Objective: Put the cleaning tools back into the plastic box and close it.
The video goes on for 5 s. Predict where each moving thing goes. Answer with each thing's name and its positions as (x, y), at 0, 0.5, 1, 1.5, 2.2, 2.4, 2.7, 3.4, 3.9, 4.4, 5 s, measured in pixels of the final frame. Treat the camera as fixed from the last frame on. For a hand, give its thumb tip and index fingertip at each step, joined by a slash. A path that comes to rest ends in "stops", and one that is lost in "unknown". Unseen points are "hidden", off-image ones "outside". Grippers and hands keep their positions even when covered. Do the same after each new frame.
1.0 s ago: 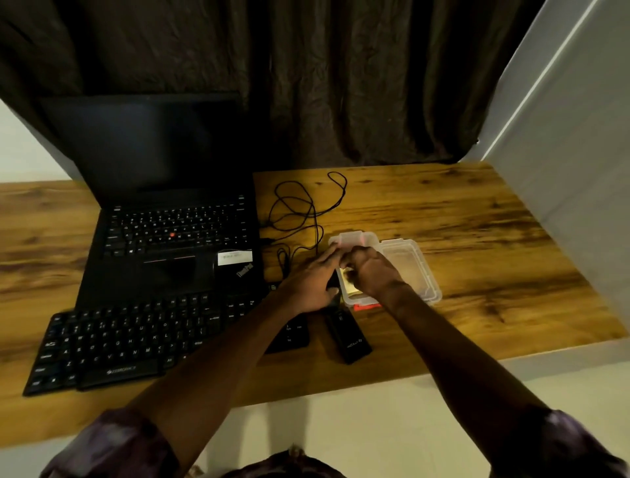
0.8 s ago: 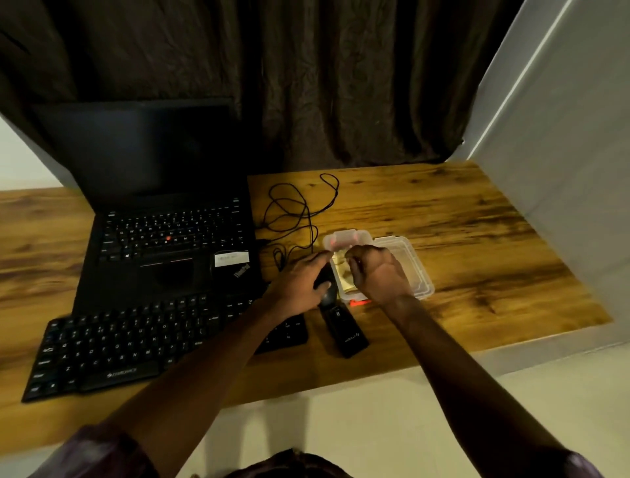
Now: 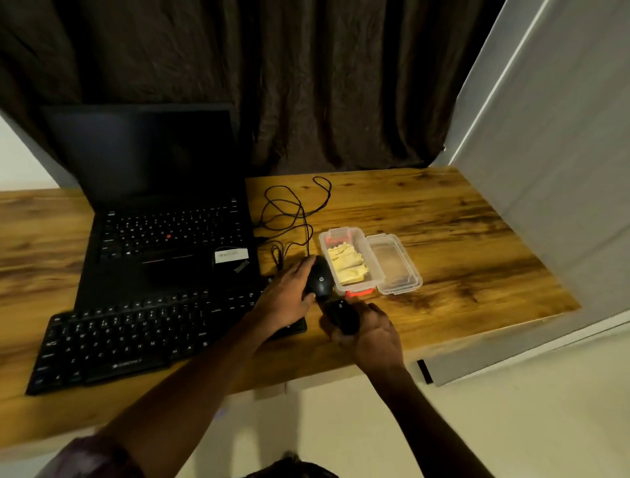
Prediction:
black rectangular cleaning tool: (342, 315) (346, 242) (340, 257) (347, 260) stops
clear plastic lid: (393, 263) (393, 263) (393, 263) (389, 262) (359, 234) (354, 249) (351, 252) (349, 257) (351, 259) stops
left hand: (316, 292)/(313, 248) (350, 295)/(320, 226) (355, 295)/(324, 226) (354, 293)/(325, 230) (352, 290)/(324, 228) (351, 293)/(318, 224) (342, 297)/(322, 230) (344, 294)/(328, 235) (350, 283)/(337, 235) (351, 284)/(341, 241) (350, 286)/(341, 245)
right hand: (325, 324)/(346, 304) (339, 249)/(360, 235) (339, 260)/(355, 236) (391, 262)/(413, 255) (363, 237)/(367, 219) (333, 265)/(343, 242) (334, 272)/(342, 254) (349, 281)/(350, 256) (350, 278)/(369, 249) (366, 272)/(371, 288) (366, 292)/(377, 262)

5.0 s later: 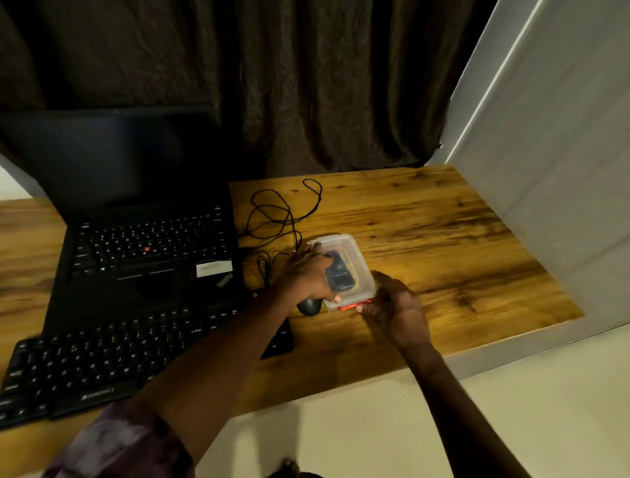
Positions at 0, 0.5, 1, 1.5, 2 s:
left hand: (340, 300)/(330, 255) (338, 286)/(328, 248) (321, 248)/(316, 245) (320, 249)/(319, 236) (321, 241)/(324, 233)

